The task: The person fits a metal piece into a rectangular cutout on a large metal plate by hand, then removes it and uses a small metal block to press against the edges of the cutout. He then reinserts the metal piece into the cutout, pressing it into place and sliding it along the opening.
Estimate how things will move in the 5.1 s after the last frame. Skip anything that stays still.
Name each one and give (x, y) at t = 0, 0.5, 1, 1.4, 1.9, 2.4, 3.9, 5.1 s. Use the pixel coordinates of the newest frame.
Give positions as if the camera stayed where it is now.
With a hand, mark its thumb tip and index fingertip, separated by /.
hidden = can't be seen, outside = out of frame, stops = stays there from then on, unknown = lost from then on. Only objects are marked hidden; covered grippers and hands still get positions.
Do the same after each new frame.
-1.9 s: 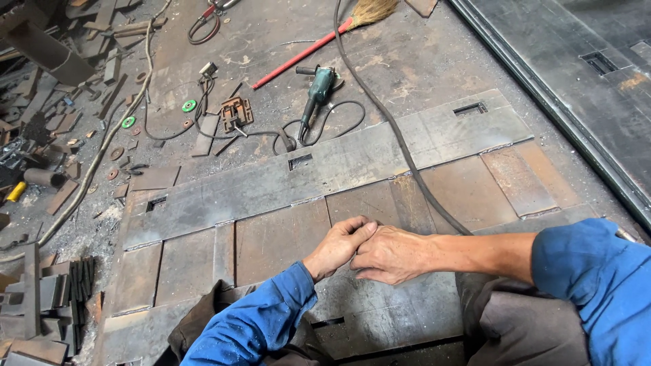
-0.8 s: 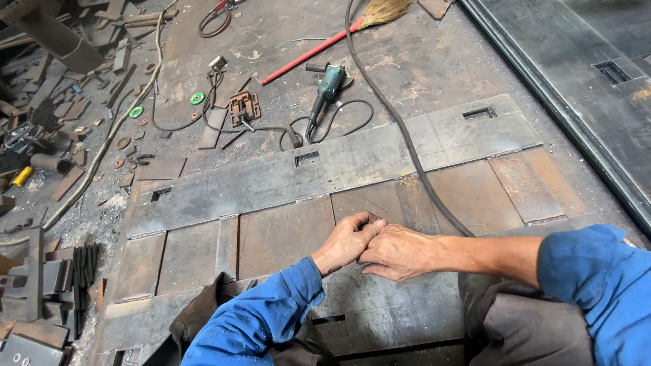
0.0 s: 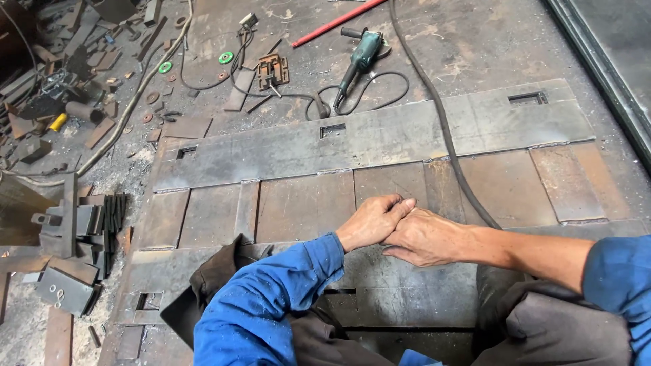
left hand: (411, 202)/(403, 210) (410, 202)/(404, 211) (404, 199)/(402, 208) (402, 199)/(400, 205) (402, 196)/(404, 197) (390, 204)/(399, 193) (416, 206)/(429, 200) (415, 202)/(426, 212)
right hand: (391, 258)/(391, 247) (391, 258)/(389, 246) (392, 257)/(388, 240) (391, 257)/(387, 241) (391, 262)/(384, 247) (396, 248)/(397, 235) (394, 246)/(397, 231) (393, 261)/(385, 246)

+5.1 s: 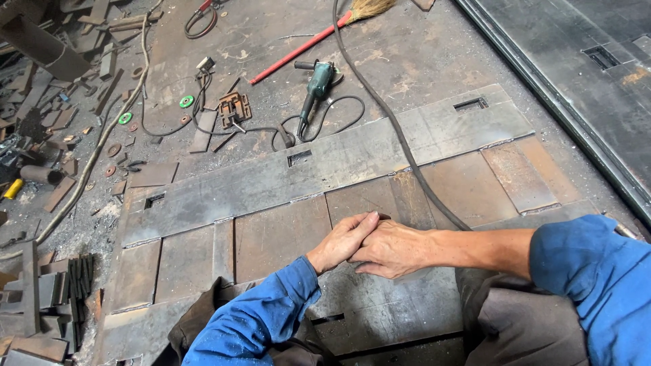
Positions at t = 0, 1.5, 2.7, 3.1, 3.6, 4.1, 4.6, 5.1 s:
left hand: (375, 215)/(388, 223) (375, 211)/(380, 223) (356, 219)/(362, 206) (356, 217)/(361, 195) (368, 236)/(369, 190) (373, 239)/(374, 194) stops
right hand: (365, 276)/(355, 262) (362, 268)/(359, 259) (366, 233)/(360, 208) (366, 227)/(364, 202) (370, 226)/(374, 218) (372, 229)/(378, 216) (372, 230)/(390, 226) (372, 225)/(392, 225)

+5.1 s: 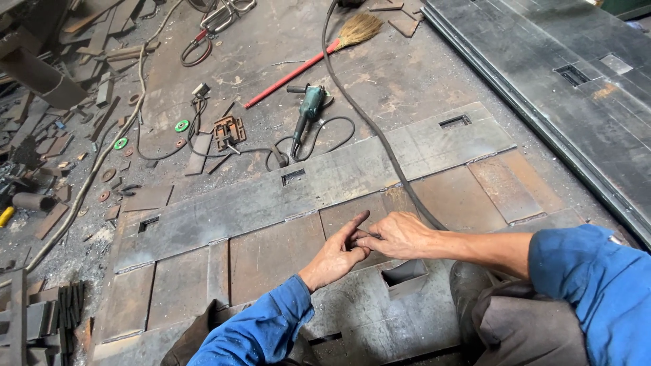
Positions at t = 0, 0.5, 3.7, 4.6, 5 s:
left hand: (365, 251)/(365, 213) (364, 252)/(366, 214) (358, 248)/(346, 219) (361, 274)/(379, 234) (375, 258)/(377, 253)
right hand: (364, 242)/(383, 242) (365, 244)/(383, 242) (436, 112)/(434, 89) (380, 298)/(369, 274) (381, 311)/(388, 293)

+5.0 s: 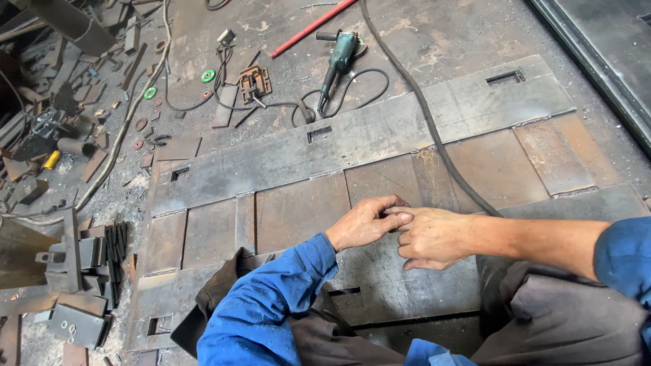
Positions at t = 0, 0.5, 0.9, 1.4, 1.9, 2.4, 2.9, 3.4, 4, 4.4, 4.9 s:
left hand: (408, 217)/(409, 212) (410, 220)/(398, 214) (407, 224)/(394, 216) (404, 222)/(398, 211) (404, 223)/(397, 212) (405, 222)/(401, 209) stops
right hand: (410, 270)/(419, 253) (416, 260)/(422, 250) (415, 253)/(416, 247) (419, 253)/(422, 245) (419, 255)/(421, 246) (419, 252)/(420, 245) (415, 252)/(418, 245) stops

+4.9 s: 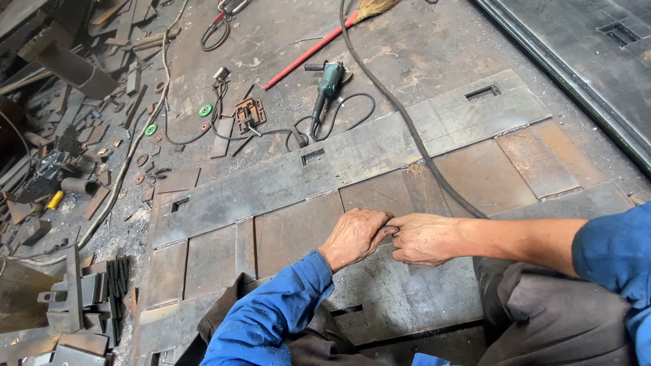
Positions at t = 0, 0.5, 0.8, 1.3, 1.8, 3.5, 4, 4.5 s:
left hand: (395, 231)/(389, 221) (395, 231)/(389, 221) (395, 231)/(388, 222) (396, 232)/(389, 222) (392, 231)/(386, 221) (368, 216)/(363, 203) (369, 210)/(372, 199) (390, 224)/(394, 218)
right hand: (412, 262)/(414, 253) (412, 263)/(414, 253) (411, 262)/(414, 253) (412, 264)/(416, 255) (408, 266)/(401, 254) unknown

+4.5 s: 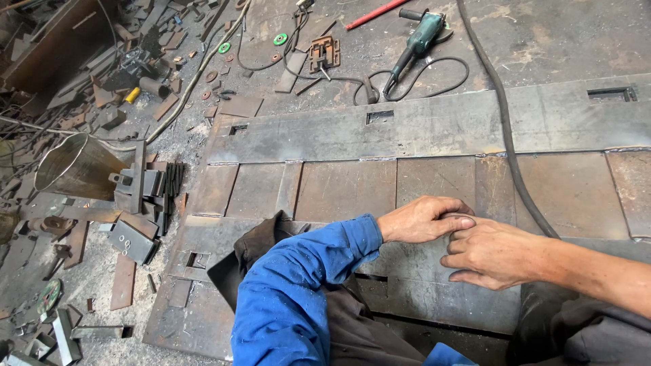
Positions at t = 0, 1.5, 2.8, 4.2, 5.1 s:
left hand: (469, 222)/(472, 215) (474, 222)/(459, 217) (470, 220)/(469, 210) (468, 215)/(467, 204) (468, 212)/(465, 203)
right hand: (457, 285)/(447, 266) (465, 272)/(466, 257) (466, 263)/(477, 254) (465, 260)/(475, 249) (465, 256)/(474, 246)

